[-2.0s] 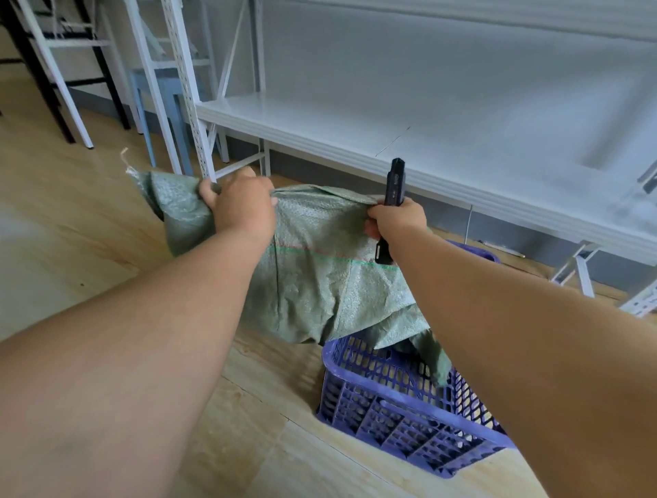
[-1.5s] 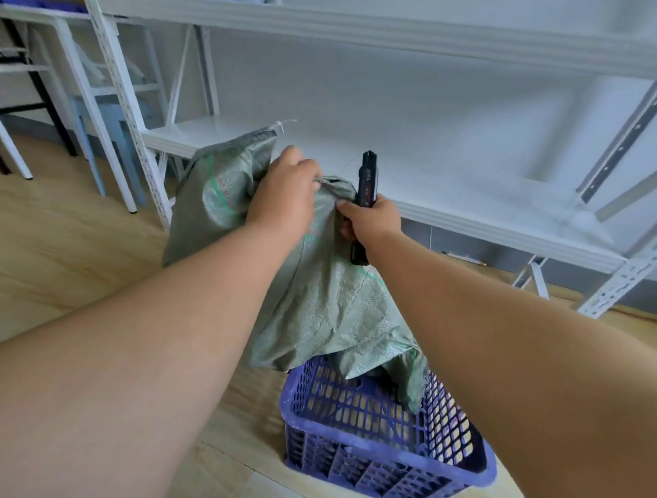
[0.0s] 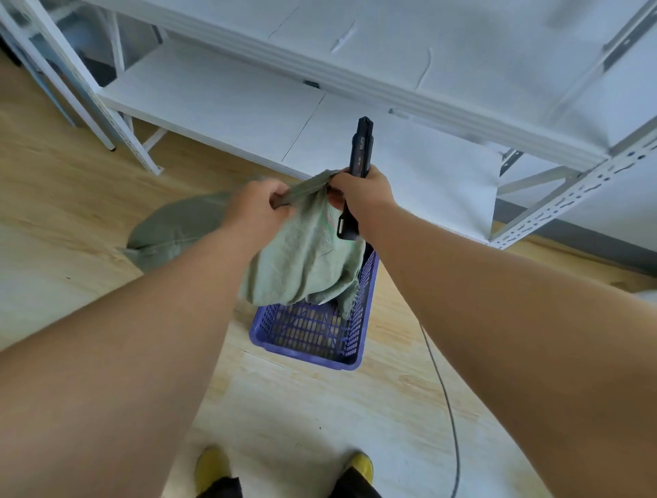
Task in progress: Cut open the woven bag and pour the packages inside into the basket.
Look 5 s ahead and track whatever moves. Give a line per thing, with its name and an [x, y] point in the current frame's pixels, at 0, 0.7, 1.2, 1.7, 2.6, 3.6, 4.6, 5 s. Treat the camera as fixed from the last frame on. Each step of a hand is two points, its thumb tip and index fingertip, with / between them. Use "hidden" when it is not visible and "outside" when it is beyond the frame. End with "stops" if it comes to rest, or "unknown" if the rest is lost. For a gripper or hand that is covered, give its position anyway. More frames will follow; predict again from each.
green woven bag: [287, 246] [288, 212] [302, 262] [315, 256] [314, 234] [326, 203] [367, 223] [354, 202]
black utility knife: [356, 178] [369, 129] [367, 160] [388, 138] [370, 136] [382, 0] [501, 19] [423, 169]
left hand: [292, 205]/[294, 196] [285, 173]/[276, 175] [332, 121]/[334, 127] [253, 300]/[252, 299] [345, 156]/[305, 145] [346, 105]/[310, 29] [338, 39]/[321, 36] [438, 48]/[408, 36]
right hand: [334, 187]/[341, 181] [342, 139]/[350, 127] [325, 163]/[345, 164] [363, 156]/[374, 141] [343, 155]/[359, 143] [335, 46]/[351, 12] [411, 29]/[444, 36] [365, 163]/[393, 155]

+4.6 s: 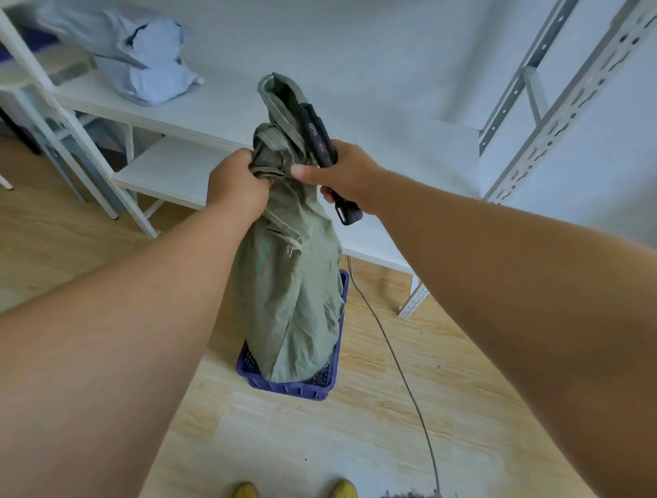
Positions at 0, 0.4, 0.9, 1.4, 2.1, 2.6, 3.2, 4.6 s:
green woven bag: [291, 252] [282, 241] [275, 226] [280, 224] [272, 216] [264, 205] [264, 193] [227, 185]
black utility knife: [331, 164] [319, 223] [307, 202] [310, 159] [295, 118] [311, 150] [304, 199] [295, 108]
left hand: [269, 170]/[262, 167] [299, 181]/[296, 171] [280, 232]/[274, 216] [267, 185]/[269, 174] [259, 160]/[241, 132] [251, 177]/[242, 165] [271, 164]/[246, 163] [187, 80]/[176, 77]
right hand: [291, 172]/[313, 169] [289, 222]/[304, 217] [277, 203]/[295, 198] [278, 162]/[295, 153] [261, 125]/[276, 113] [270, 133]/[280, 139] [270, 197]/[283, 198] [258, 103]/[275, 108]

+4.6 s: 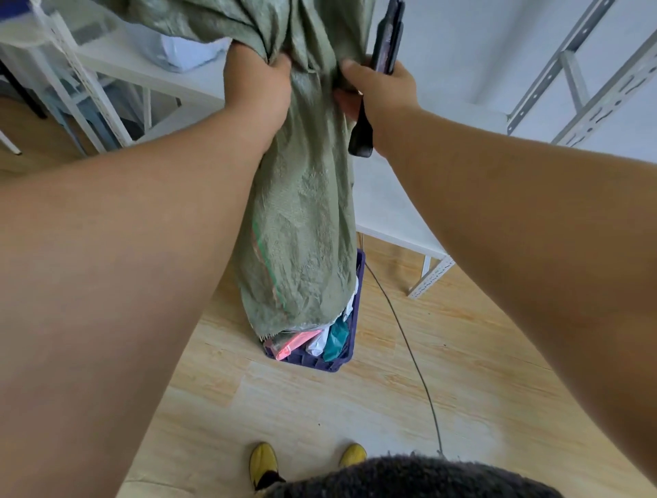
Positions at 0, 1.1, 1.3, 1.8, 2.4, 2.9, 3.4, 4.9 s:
green woven bag: [301, 154] [234, 97] [169, 53] [115, 102] [82, 173] [180, 208] [200, 152] [37, 81]
black utility knife: [377, 79] [331, 22] outside outside [147, 155] [274, 98] [312, 38] outside
left hand: [282, 45]/[264, 42] [190, 13]/[160, 11] outside outside [57, 82]/[15, 81] [117, 100]/[42, 63] outside outside
right hand: [342, 73]/[355, 78] [289, 7]/[309, 13] outside outside [88, 153]/[115, 154] [236, 95]/[247, 94] outside/[274, 6] outside

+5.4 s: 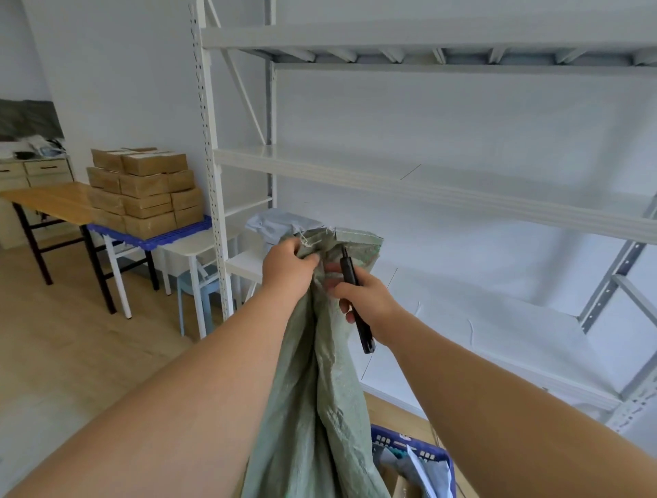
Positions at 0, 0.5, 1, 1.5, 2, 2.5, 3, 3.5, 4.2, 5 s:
green woven bag: [313, 370] [318, 360] [304, 415] [297, 424] [304, 428] [283, 472] outside outside outside outside
black utility knife: [356, 299] [382, 264] [362, 318] [354, 355] [337, 352] [324, 435] [318, 469] [300, 470] outside outside
left hand: [320, 251]/[311, 243] [330, 228]/[327, 239] [316, 286]/[312, 301] [298, 318]/[304, 310] [329, 423]/[303, 400] [292, 375]/[289, 380] [292, 450]/[286, 441] [294, 477]/[270, 457] outside outside
right hand: [332, 294]/[325, 273] [357, 239]/[362, 252] [343, 308]/[344, 308] [320, 339]/[340, 332] [316, 342]/[324, 345] [302, 432]/[312, 428] [295, 480]/[306, 463] [284, 472]/[289, 465] outside outside

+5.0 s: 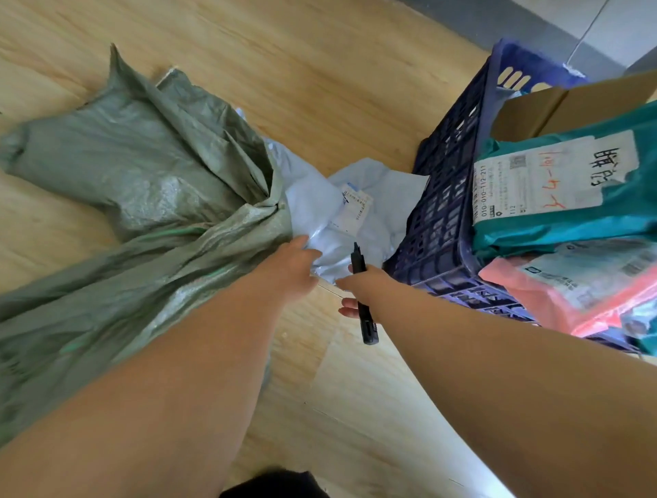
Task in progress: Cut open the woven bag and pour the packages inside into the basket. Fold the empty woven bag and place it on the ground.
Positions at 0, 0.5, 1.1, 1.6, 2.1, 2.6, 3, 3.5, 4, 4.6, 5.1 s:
black utility knife: [363, 295] [370, 295] [363, 224] [416, 148] outside outside [654, 23] outside outside outside outside
large pale grey mailer bag: [300, 200] [300, 200] [294, 167] [292, 196] [429, 119] [539, 78] [516, 94] outside outside outside outside
small grey mailer bag: [368, 216] [368, 216] [356, 207] [417, 153] [566, 53] outside [588, 65] [617, 61] [563, 81] stops
left hand: [312, 272]/[318, 249] [293, 277]/[289, 252] [313, 245]/[288, 207] [343, 186]/[326, 170] [507, 95]/[484, 92] [545, 96]/[546, 25] [518, 112]/[531, 55] [573, 43]/outside outside outside outside
right hand: [336, 285]/[344, 274] [351, 289]/[354, 286] [345, 206]/[349, 199] [401, 139]/[400, 106] [639, 2]/outside outside outside/[633, 40] outside outside outside outside

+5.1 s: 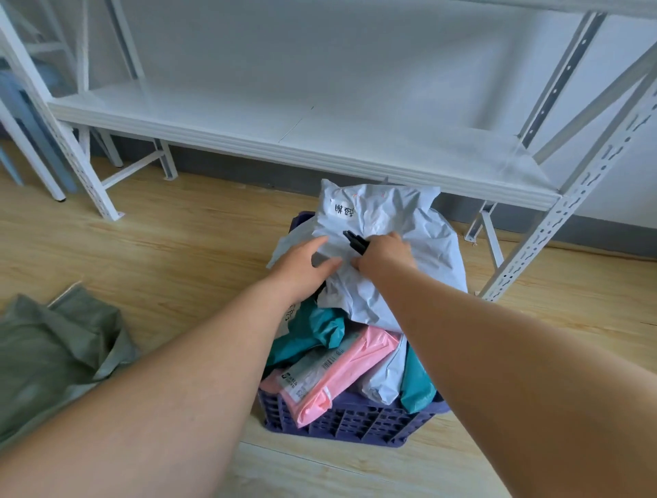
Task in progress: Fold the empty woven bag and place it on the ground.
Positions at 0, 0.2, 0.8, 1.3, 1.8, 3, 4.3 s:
green woven bag: [56, 354] [56, 354] [56, 354] [56, 354] [7, 438] hidden hidden
black utility knife: [364, 247] [349, 221] [156, 333] [145, 366] [161, 361] hidden hidden
large pale grey mailer bag: [388, 249] [388, 245] [337, 228] stops
left hand: [339, 256]/[327, 232] [299, 244]/[287, 228] [55, 399]/[36, 388] [84, 451]/[27, 402] [79, 401]/[94, 380] unknown
right hand: [360, 258]/[369, 249] [350, 229]/[359, 216] [128, 340]/[137, 334] [125, 369]/[136, 371] [138, 360]/[140, 363] unknown

